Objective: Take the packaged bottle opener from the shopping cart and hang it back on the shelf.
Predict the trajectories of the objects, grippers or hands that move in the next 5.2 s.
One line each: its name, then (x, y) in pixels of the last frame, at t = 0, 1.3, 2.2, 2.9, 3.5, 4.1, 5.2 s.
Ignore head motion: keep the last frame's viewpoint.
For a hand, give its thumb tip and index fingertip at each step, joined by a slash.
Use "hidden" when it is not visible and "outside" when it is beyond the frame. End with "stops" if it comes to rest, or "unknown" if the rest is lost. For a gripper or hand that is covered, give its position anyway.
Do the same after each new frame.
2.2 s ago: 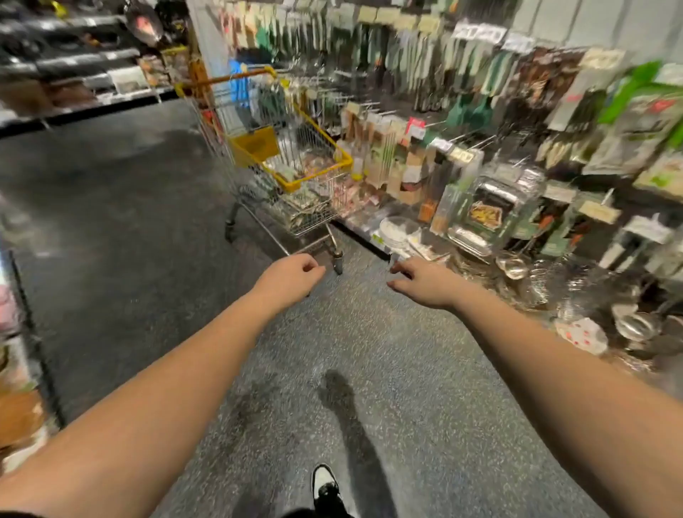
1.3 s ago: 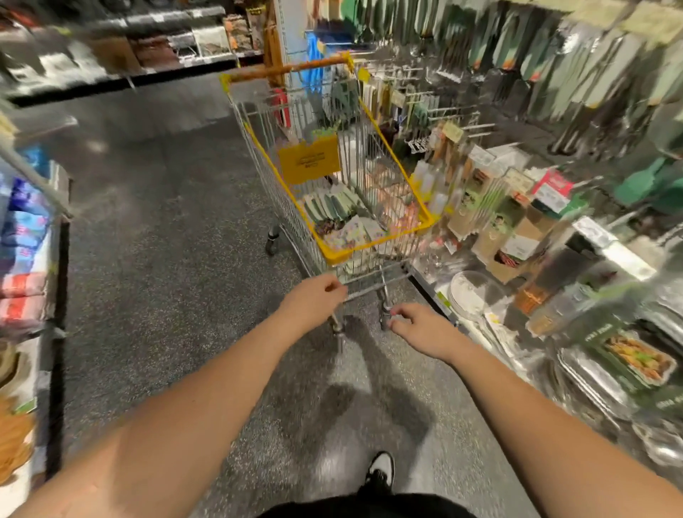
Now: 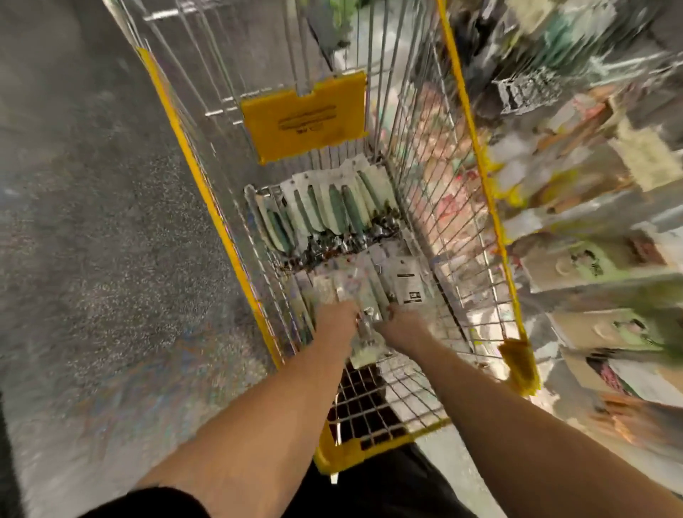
packaged winged corkscrew bottle opener: hidden (377, 305) (457, 303) outside hidden hidden hidden
packaged winged corkscrew bottle opener: (348, 290) (350, 305) (403, 280) outside hidden hidden hidden
packaged winged corkscrew bottle opener: hidden hidden (374, 367) outside hidden hidden hidden
left hand: (347, 307)/(346, 313) (344, 287)/(337, 304) (417, 294)/(406, 285) outside unknown
right hand: (370, 321)/(383, 314) (348, 316)/(372, 303) (425, 293)/(433, 291) outside unknown

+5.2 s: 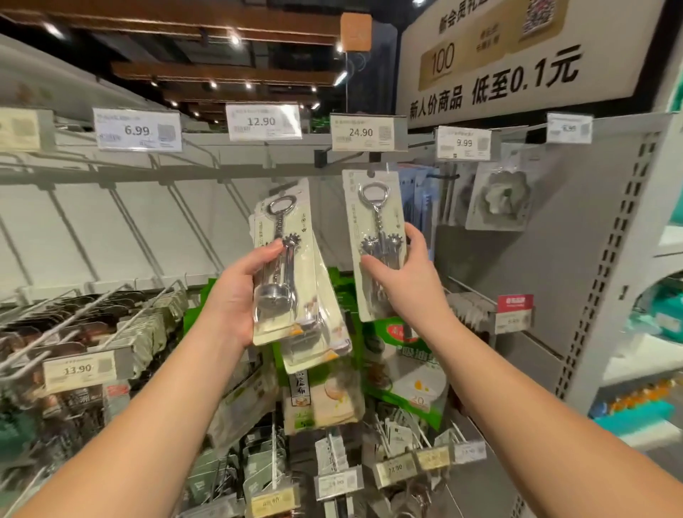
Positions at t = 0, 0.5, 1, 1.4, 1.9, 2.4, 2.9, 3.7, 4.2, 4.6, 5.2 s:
packaged winged corkscrew bottle opener: (376, 241) (365, 219) (347, 211) (338, 205) (333, 203) (331, 202) (321, 209) stops
packaged winged corkscrew bottle opener: (284, 263) (291, 249) (285, 255) (283, 254) (277, 254) (273, 254) (281, 276) (305, 277) (323, 264) (369, 232) (364, 222)
packaged winged corkscrew bottle opener: (320, 336) (327, 315) (315, 319) (312, 317) (308, 314) (305, 316) (298, 347) (291, 328) (297, 302) (288, 283) (293, 282)
left hand: (289, 245)/(294, 250) (296, 233)/(299, 236) (292, 242)/(297, 243) (290, 240)/(293, 242) (284, 242)/(288, 242) (280, 242)/(283, 241) (293, 263)/(280, 255) (290, 258)/(304, 267) (284, 261)/(297, 263) (271, 247)/(283, 250) (274, 248)/(287, 250)
right hand: (366, 255)/(398, 220) (353, 231)/(386, 199) (340, 229)/(370, 202) (330, 216)/(357, 201) (323, 216)/(349, 201) (325, 218)/(358, 201) (290, 276)/(302, 255) (295, 278)/(313, 272) (316, 266)/(342, 253) (355, 251)/(394, 217) (352, 235)/(386, 208)

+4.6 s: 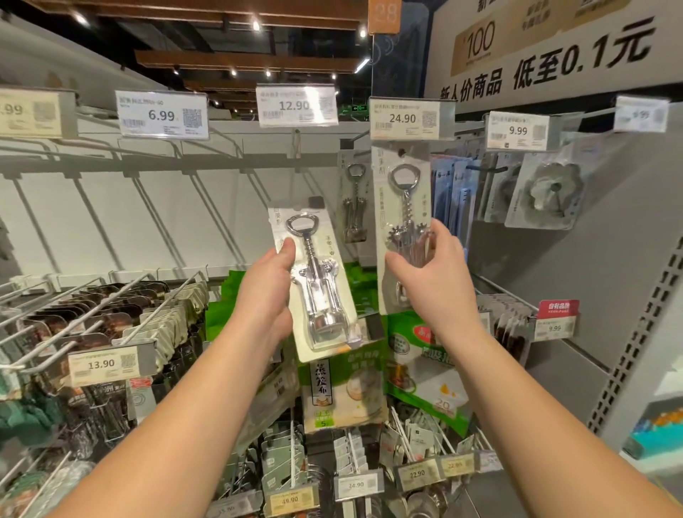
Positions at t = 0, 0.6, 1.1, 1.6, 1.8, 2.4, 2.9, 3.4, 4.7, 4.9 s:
packaged winged corkscrew bottle opener: (406, 229) (399, 217) (376, 200) (364, 197) (363, 196) (362, 197) (362, 198) (369, 182) stops
packaged winged corkscrew bottle opener: (315, 281) (319, 280) (311, 279) (306, 271) (305, 271) (305, 272) (308, 275) (354, 263) (401, 218) (393, 215)
left hand: (298, 242)/(310, 245) (301, 243)/(314, 245) (293, 241)/(308, 241) (284, 234)/(300, 236) (283, 232)/(298, 235) (284, 235)/(298, 237) (290, 237)/(304, 240) (336, 222)/(347, 222) (380, 203)/(381, 205) (369, 204)/(374, 204)
right hand: (390, 248)/(432, 212) (385, 231)/(422, 201) (368, 224)/(394, 201) (351, 210)/(379, 200) (349, 211)/(377, 200) (349, 210)/(380, 197) (351, 211)/(393, 197) (342, 285)/(361, 255) (389, 230)/(410, 205) (377, 229)/(405, 210)

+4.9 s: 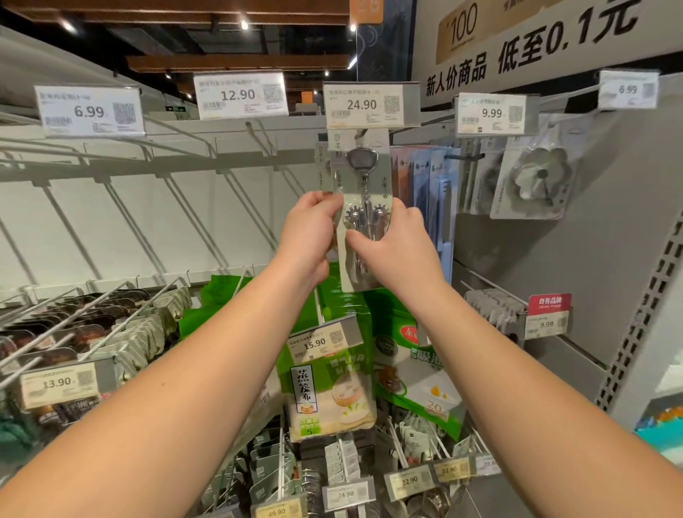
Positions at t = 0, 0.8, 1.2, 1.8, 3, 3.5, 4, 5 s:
packaged winged corkscrew bottle opener: (365, 211) (344, 196) (342, 196) (340, 195) hidden hidden hidden hidden
left hand: (339, 200)/(343, 201) (317, 205)/(326, 198) (318, 200)/(327, 199) (312, 200)/(313, 201) unknown
right hand: (348, 227)/(380, 205) (332, 214)/(364, 194) (331, 213)/(362, 191) (332, 209)/(369, 191) unknown

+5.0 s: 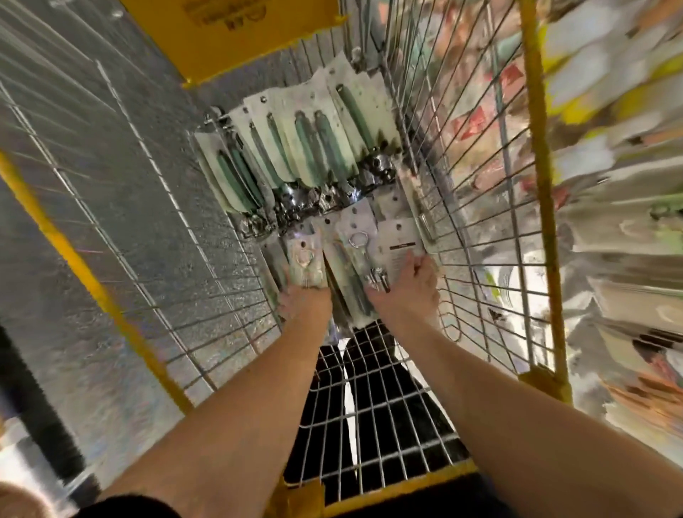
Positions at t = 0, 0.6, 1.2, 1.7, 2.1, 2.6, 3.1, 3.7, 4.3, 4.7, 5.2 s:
packaged winged corkscrew bottle opener: (402, 256) (406, 246) (393, 248) (365, 269) (360, 278) (365, 287) (362, 292) (376, 294) (393, 289) (424, 288) (575, 370)
bunch of packaged corkscrew bottle openers: (326, 272) (326, 272) (324, 274) (321, 280) (323, 283) (325, 284) (327, 287) (335, 291) (332, 299) (334, 305) (398, 372)
left hand: (325, 288)/(285, 288) (336, 293)/(298, 287) (339, 283)/(332, 284) (356, 285)/(346, 290) (363, 283)/(337, 290) (336, 283)/(329, 284) (339, 271)/(302, 288) (347, 266)/(323, 282) (346, 281)/(314, 285) (315, 285)/(319, 278) (417, 406)/(422, 336)
right hand: (367, 284)/(416, 248) (390, 275)/(411, 250) (397, 247)/(401, 230) (366, 271)/(381, 251) (362, 271)/(368, 264) (376, 279)/(375, 279) (364, 284)/(368, 274) (378, 279)/(386, 272) (402, 268)/(400, 259) (438, 254)/(422, 263) (618, 412)/(551, 342)

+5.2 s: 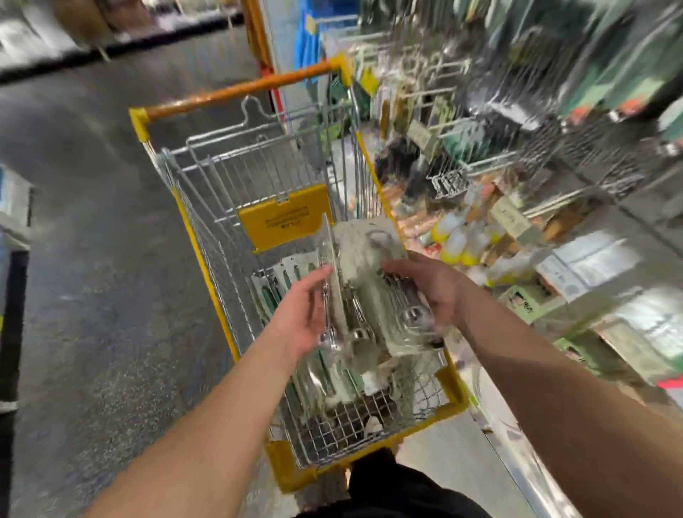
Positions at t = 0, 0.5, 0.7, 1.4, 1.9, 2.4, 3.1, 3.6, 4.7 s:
packaged winged corkscrew bottle opener: (390, 286) (425, 409) outside hidden hidden hidden hidden hidden hidden
bunch of packaged corkscrew bottle openers: (344, 304) (357, 419) outside hidden hidden hidden hidden hidden hidden
left hand: (337, 273)/(346, 282) (353, 358)/(372, 362) (460, 464)/(477, 475) unknown
right hand: (377, 271)/(376, 273) (403, 381)/(399, 378) outside/(496, 479) unknown

